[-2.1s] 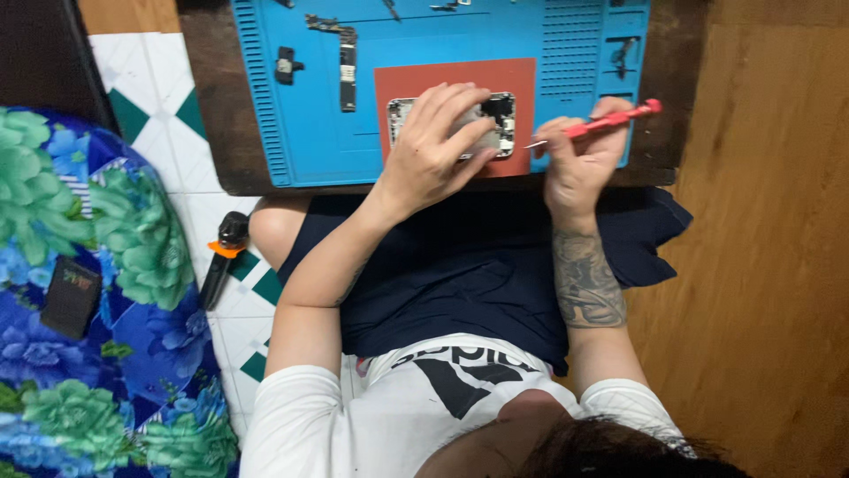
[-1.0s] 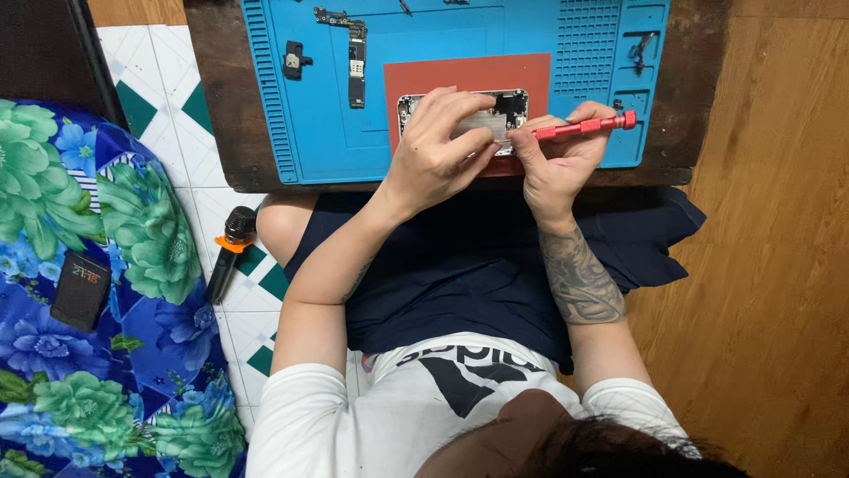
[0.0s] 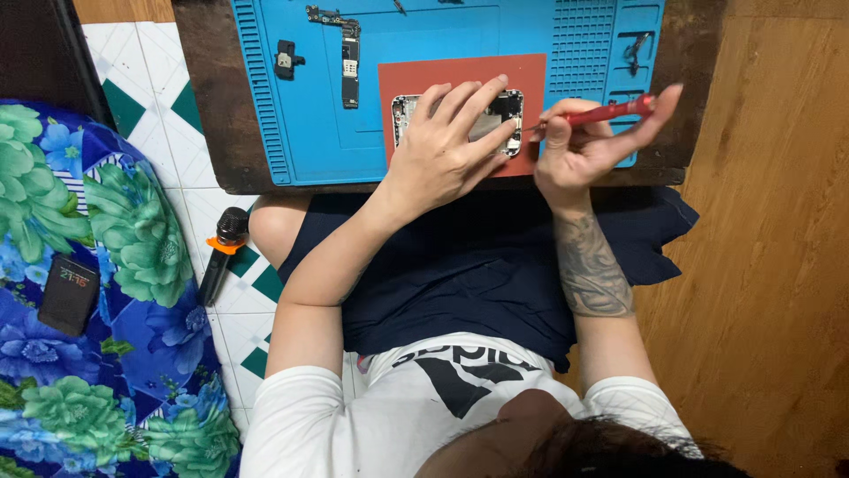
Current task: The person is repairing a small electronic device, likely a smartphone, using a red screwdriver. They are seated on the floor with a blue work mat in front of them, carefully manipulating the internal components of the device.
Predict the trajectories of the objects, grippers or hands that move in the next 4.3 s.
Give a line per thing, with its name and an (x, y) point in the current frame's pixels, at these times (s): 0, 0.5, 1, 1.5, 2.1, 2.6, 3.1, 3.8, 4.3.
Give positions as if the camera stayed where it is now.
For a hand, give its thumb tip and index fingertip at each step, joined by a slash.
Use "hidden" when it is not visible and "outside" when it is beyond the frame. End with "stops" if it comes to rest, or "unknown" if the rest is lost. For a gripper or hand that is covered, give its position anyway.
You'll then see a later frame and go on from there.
red screwdriver: (597, 114) (577, 123) (565, 119) (545, 117) (540, 116) (536, 120) (542, 121) (698, 130) (687, 133)
right hand: (560, 121)/(671, 101) (548, 133)/(624, 127) (542, 130)/(605, 119) (533, 137)/(574, 107) (537, 128)/(555, 113) (529, 128)/(548, 118) (530, 133)/(555, 118) (672, 127)/(761, 120) (673, 125)/(761, 121)

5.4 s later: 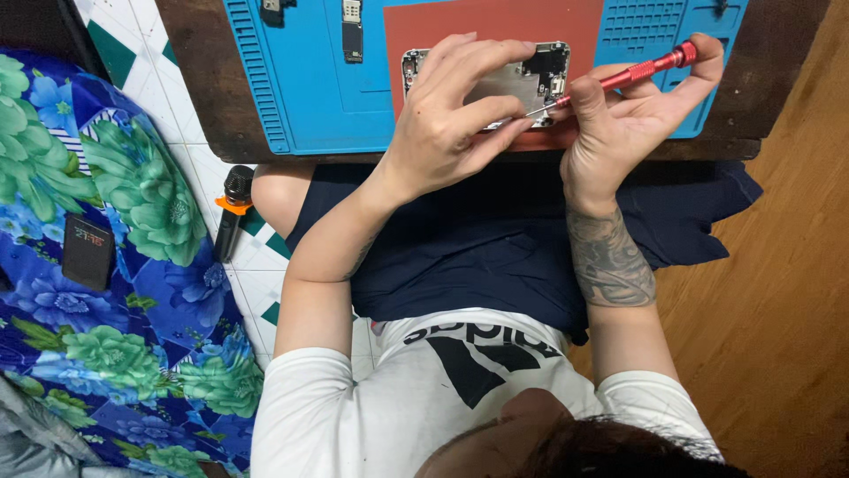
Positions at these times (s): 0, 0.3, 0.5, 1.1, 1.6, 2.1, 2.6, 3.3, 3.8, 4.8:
red screwdriver: (620, 80) (618, 81) (620, 81) (621, 84) (624, 85) (671, 80) (649, 82) (608, 100) (606, 69) (613, 70)
left hand: (530, 120)/(517, 118) (528, 119)/(516, 116) (526, 116)/(518, 116) (526, 114)/(515, 113) (534, 118)/(515, 109) (551, 120)/(554, 84) stops
right hand: (576, 76)/(683, 51) (580, 75)/(684, 52) (583, 77)/(687, 55) (582, 78)/(698, 58) (588, 75)/(704, 58) (649, 81)/(778, 90) (622, 86)/(736, 95) (576, 107)/(637, 118) (588, 88)/(642, 64) (561, 86)/(656, 65)

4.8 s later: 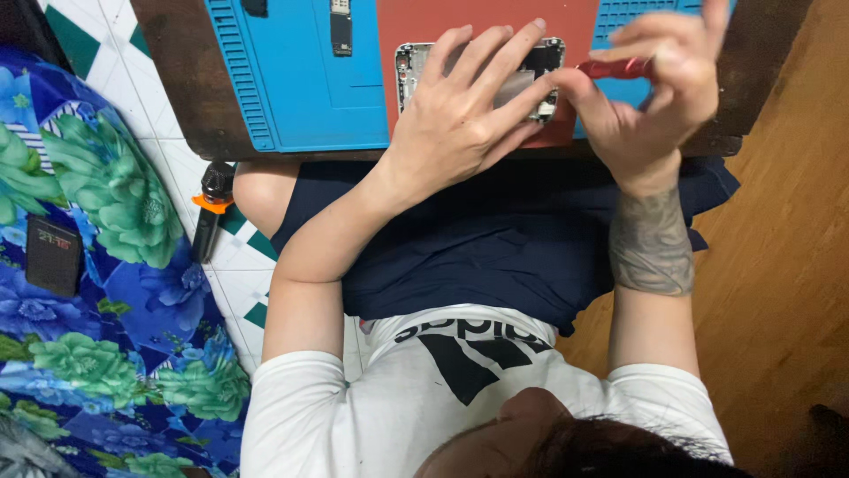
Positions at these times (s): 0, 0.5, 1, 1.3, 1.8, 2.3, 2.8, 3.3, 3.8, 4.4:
red screwdriver: (610, 69) (790, 60) (781, 97) (778, 93) (629, 92) (621, 92) (618, 96) stops
left hand: (543, 117)/(546, 79) (539, 122)/(542, 81) (541, 122)/(542, 82) (540, 126)/(533, 71) (525, 111)/(517, 93) (523, 108)/(510, 101) (521, 105)/(504, 104) stops
right hand: (556, 83)/(654, 65) (773, 54)/outside (764, 93)/(797, 85) (761, 83)/(800, 76) (608, 87)/(639, 87) (597, 87)/(633, 89) (595, 91)/(630, 90) (589, 94)/(628, 94) stops

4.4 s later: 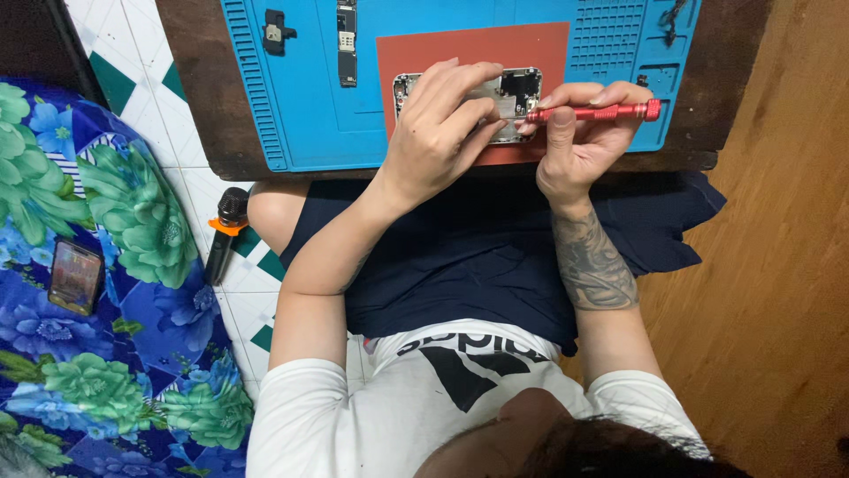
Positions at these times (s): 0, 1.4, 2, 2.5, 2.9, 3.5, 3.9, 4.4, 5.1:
red screwdriver: (588, 114) (613, 120) (608, 119) (587, 125) (557, 111) (576, 112) (572, 116) (660, 90) (722, 264)
left hand: (504, 120)/(489, 120) (524, 141)/(524, 116) (525, 139)/(526, 114) (526, 141)/(524, 115) (528, 142)/(527, 115) (530, 141)/(530, 113) (529, 146)/(530, 119) (530, 148)/(530, 120) (336, 262)/(312, 257)
right hand: (563, 110)/(599, 111) (583, 121)/(674, 129) (579, 125)/(669, 130) (556, 130)/(613, 133) (539, 137)/(566, 109) (566, 121)/(591, 120) (533, 154)/(598, 105) (606, 95)/(624, 85) (721, 237)/(724, 229)

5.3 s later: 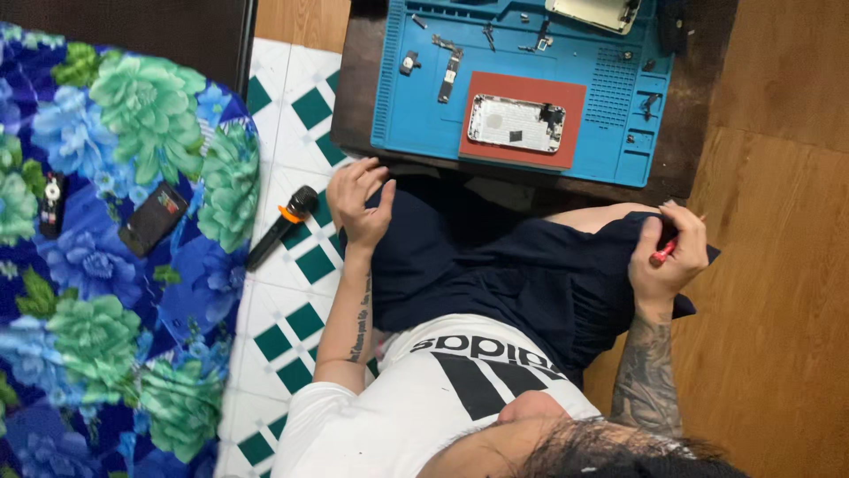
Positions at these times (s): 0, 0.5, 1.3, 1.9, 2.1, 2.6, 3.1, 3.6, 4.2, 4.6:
red screwdriver: (666, 248) (647, 248) (677, 233) (691, 247) stops
small black speaker module: (409, 62) (409, 62) (409, 62) (409, 62) (409, 62) (409, 62) (412, 61) (421, 74) stops
left hand: (394, 183)/(387, 174) (457, 185)/(451, 173) (518, 170)/(516, 136) (457, 120)/(451, 88) (410, 70)/(396, 36) (417, 72)/(408, 53) (425, 72)/(421, 62) (422, 69)/(417, 72) (425, 108)/(423, 98) (410, 53)/(404, 39)
right hand: (655, 221)/(662, 217) (624, 225)/(634, 221) (673, 208)/(674, 208) (709, 231)/(705, 221) stops

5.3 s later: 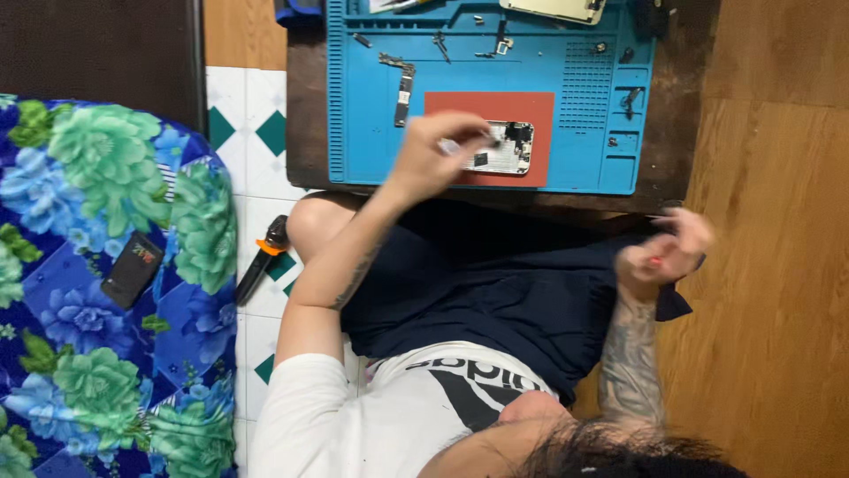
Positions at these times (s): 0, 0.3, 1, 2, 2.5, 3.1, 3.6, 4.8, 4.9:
red screwdriver: (657, 259) (569, 186) (549, 169) (552, 168) (557, 135) (571, 148) (559, 147) (538, 147) (541, 145)
small black speaker module: (480, 138) (507, 134) (517, 137) (522, 145) (521, 149) (514, 126) stops
left hand: (492, 147)/(493, 140) (521, 146)/(518, 136) (505, 147)/(514, 145) (514, 157)/(519, 156) (513, 155)/(520, 136) (509, 140)/(508, 125) (509, 138)/(511, 127) (507, 140)/(503, 130) (503, 141)/(500, 132)
right hand: (665, 264)/(671, 226) (545, 162)/(550, 146) (537, 146)/(535, 135) (535, 149)/(529, 144) (519, 142)/(539, 112) (532, 145)/(541, 130) (528, 143)/(534, 132) (515, 139)/(527, 144) (519, 137)/(527, 137)

